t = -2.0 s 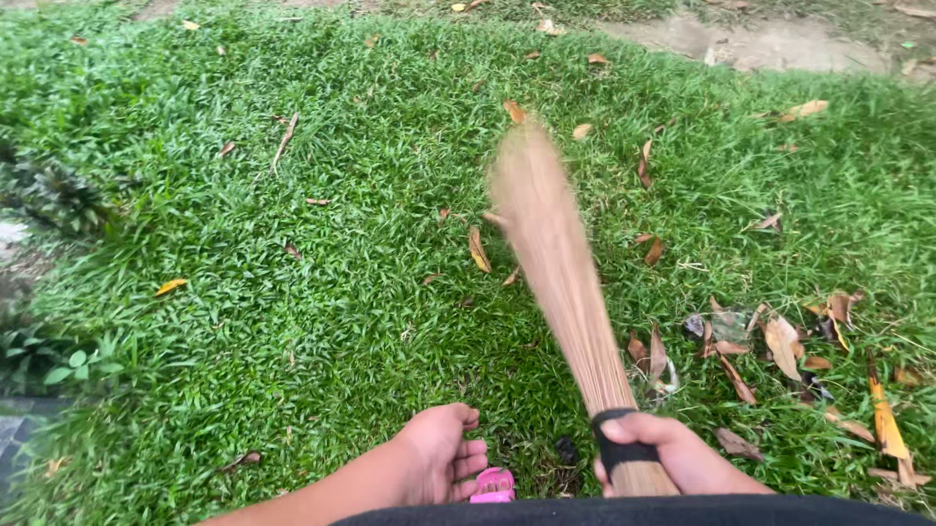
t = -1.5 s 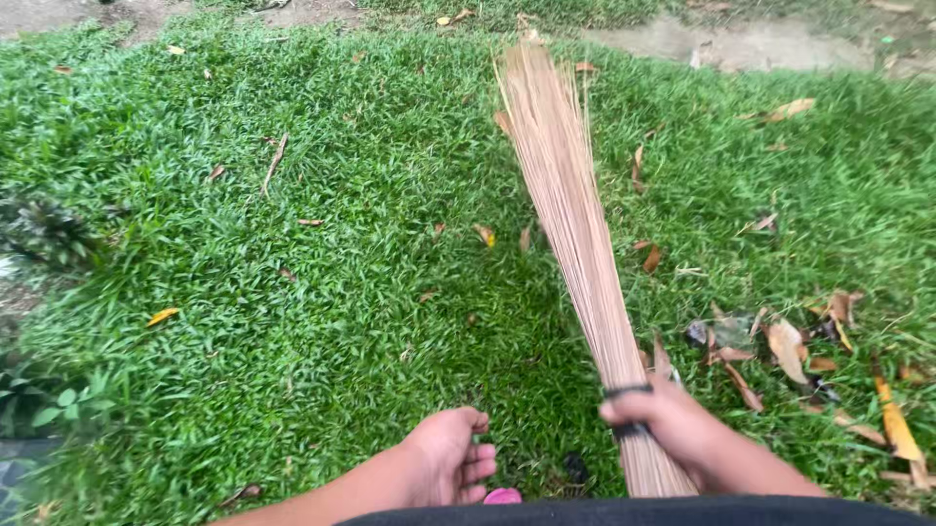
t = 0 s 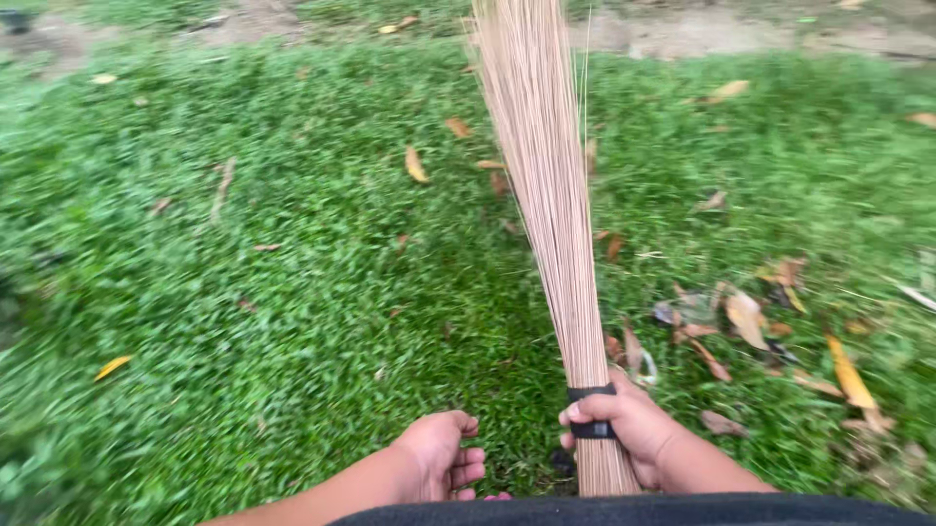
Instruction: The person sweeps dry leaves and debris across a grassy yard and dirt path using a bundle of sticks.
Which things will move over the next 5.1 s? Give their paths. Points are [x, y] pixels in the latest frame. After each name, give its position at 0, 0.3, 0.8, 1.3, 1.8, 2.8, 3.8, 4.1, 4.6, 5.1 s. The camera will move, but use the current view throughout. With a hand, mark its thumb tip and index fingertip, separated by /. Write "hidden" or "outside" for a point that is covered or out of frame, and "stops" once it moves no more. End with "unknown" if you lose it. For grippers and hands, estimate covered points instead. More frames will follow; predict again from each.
stick broom with black binding: [563, 256] [763, 373] outside outside outside outside outside outside outside outside
left hand: [472, 424]/[478, 432] [548, 397]/[552, 407] [679, 499]/[674, 515] outside outside outside outside outside outside outside
right hand: [577, 404]/[580, 385] [739, 523]/[728, 505] outside outside outside outside outside outside outside outside

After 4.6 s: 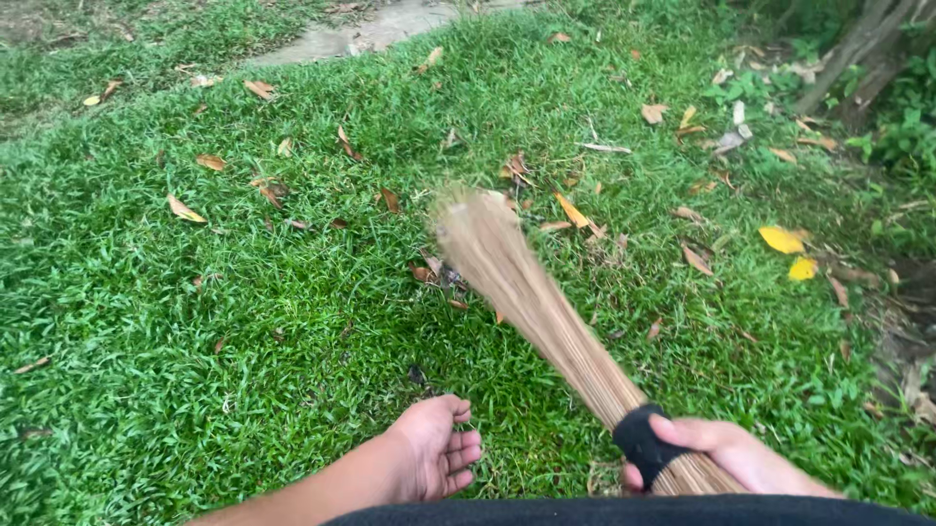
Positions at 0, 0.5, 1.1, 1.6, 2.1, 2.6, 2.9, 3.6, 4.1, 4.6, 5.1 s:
stick broom with black binding: [573, 351] [425, 254] [404, 241] [436, 284] [426, 231] [447, 167] [516, 229] [524, 301] [480, 238] [483, 318] [453, 222]
left hand: [464, 406]/[470, 418] [398, 341]/[401, 352] [395, 297]/[399, 308] [389, 283]/[392, 293] [378, 276]/[379, 287] [379, 279]/[381, 289] [409, 272]/[411, 281] [451, 283]/[451, 293] [451, 304]/[451, 314] [421, 302]/[418, 311] [443, 259]/[436, 282]
right hand: [657, 424]/[629, 443] [490, 363]/[475, 348] [420, 286]/[425, 294] [450, 282]/[451, 305] [475, 246]/[446, 273] [454, 253]/[470, 247] [489, 253]/[496, 268] [610, 344]/[580, 365] [519, 285]/[501, 309] [518, 299]/[495, 322] [490, 246]/[469, 270]

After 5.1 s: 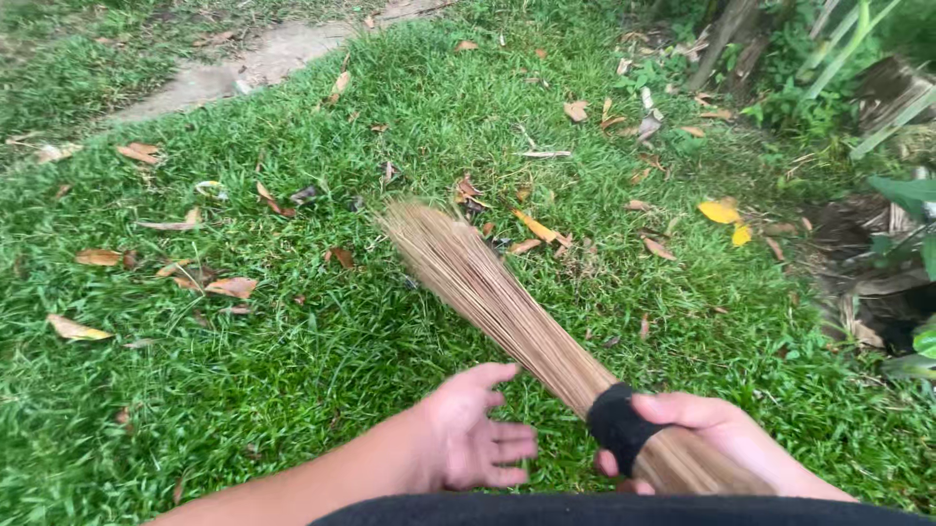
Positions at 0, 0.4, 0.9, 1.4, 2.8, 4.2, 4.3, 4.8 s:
stick broom with black binding: [553, 358] [493, 357] [572, 324] [407, 233] [870, 277] [759, 269] [772, 238] outside
left hand: [509, 376]/[503, 402] [504, 345]/[508, 367] [464, 297]/[458, 315] [376, 285]/[371, 308] [687, 229]/[633, 227] [707, 191]/[659, 182] [718, 191]/[671, 181] [747, 199]/[696, 192]
right hand: [632, 393]/[593, 416] [498, 354]/[483, 388] [647, 289]/[575, 349] [452, 261]/[433, 279] [897, 278]/[863, 304] [811, 295]/[776, 314] [862, 272]/[789, 284] [916, 299]/[913, 309]

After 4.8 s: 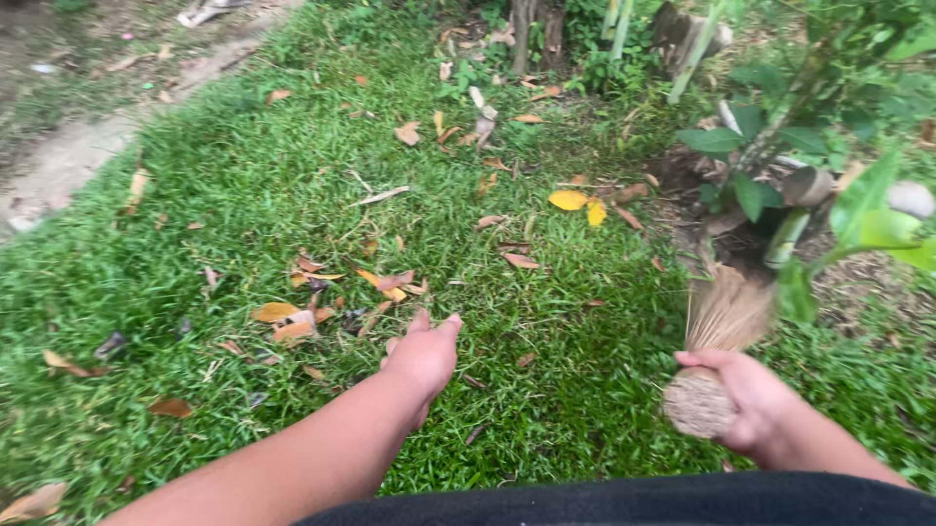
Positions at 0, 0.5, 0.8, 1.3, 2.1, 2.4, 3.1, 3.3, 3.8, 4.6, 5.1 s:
stick broom with black binding: [717, 348] [557, 348] [707, 315] [417, 228] [491, 163] [607, 130] [582, 125] [657, 164] [632, 144] [552, 89] [645, 98]
left hand: [454, 320]/[418, 309] [473, 312]/[454, 315] [470, 295]/[449, 300] [391, 219]/[386, 244] [450, 151]/[443, 174] [528, 139]/[518, 169] [588, 116]/[575, 139] [628, 118]/[618, 144] [558, 94]/[549, 117] [536, 72]/[529, 94] [526, 64]/[516, 84]
right hand: [680, 354]/[682, 364] [651, 397]/[595, 373] [730, 333]/[714, 343] [476, 274]/[478, 264] [512, 175]/[508, 182] [642, 149]/[634, 158] [628, 141]/[625, 161] [678, 206]/[667, 225] [640, 152]/[637, 171] [572, 96]/[568, 120] [635, 99]/[632, 120]

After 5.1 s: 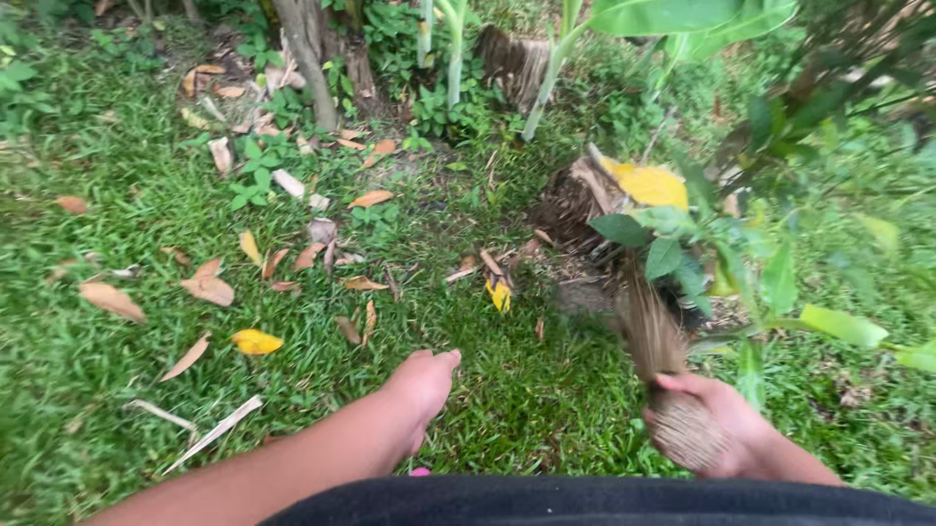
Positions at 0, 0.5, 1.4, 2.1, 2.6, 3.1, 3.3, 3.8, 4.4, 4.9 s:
stick broom with black binding: [661, 365] [556, 389] [739, 369] [721, 323] [610, 290] [542, 289] [572, 287] [426, 309] [91, 377] outside
left hand: [454, 354]/[431, 355] [483, 330]/[468, 331] [557, 327]/[522, 329] [550, 324]/[511, 325] [661, 291]/[670, 305] [589, 291]/[575, 309] [608, 288]/[630, 296] [473, 288]/[495, 298] [136, 338]/[85, 409] outside
right hand: [654, 380]/[650, 397] [718, 474]/[660, 451] [793, 391]/[752, 390] [731, 313]/[714, 336] [701, 310]/[675, 331] [632, 295]/[622, 312] [624, 320]/[600, 314] [513, 304]/[492, 333] [169, 351]/[142, 376] outside/[3, 357]

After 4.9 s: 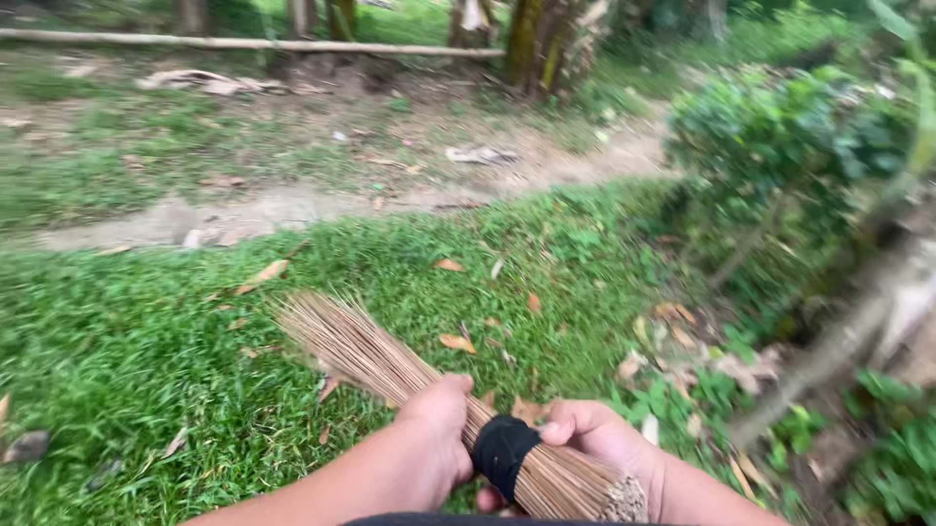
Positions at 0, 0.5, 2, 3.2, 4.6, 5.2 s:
stick broom with black binding: [446, 409] [456, 442] outside outside outside outside
left hand: [459, 369]/[471, 385] [456, 408]/[462, 438] outside outside outside outside
right hand: [548, 426]/[476, 454] [537, 391]/[530, 447] outside outside outside outside

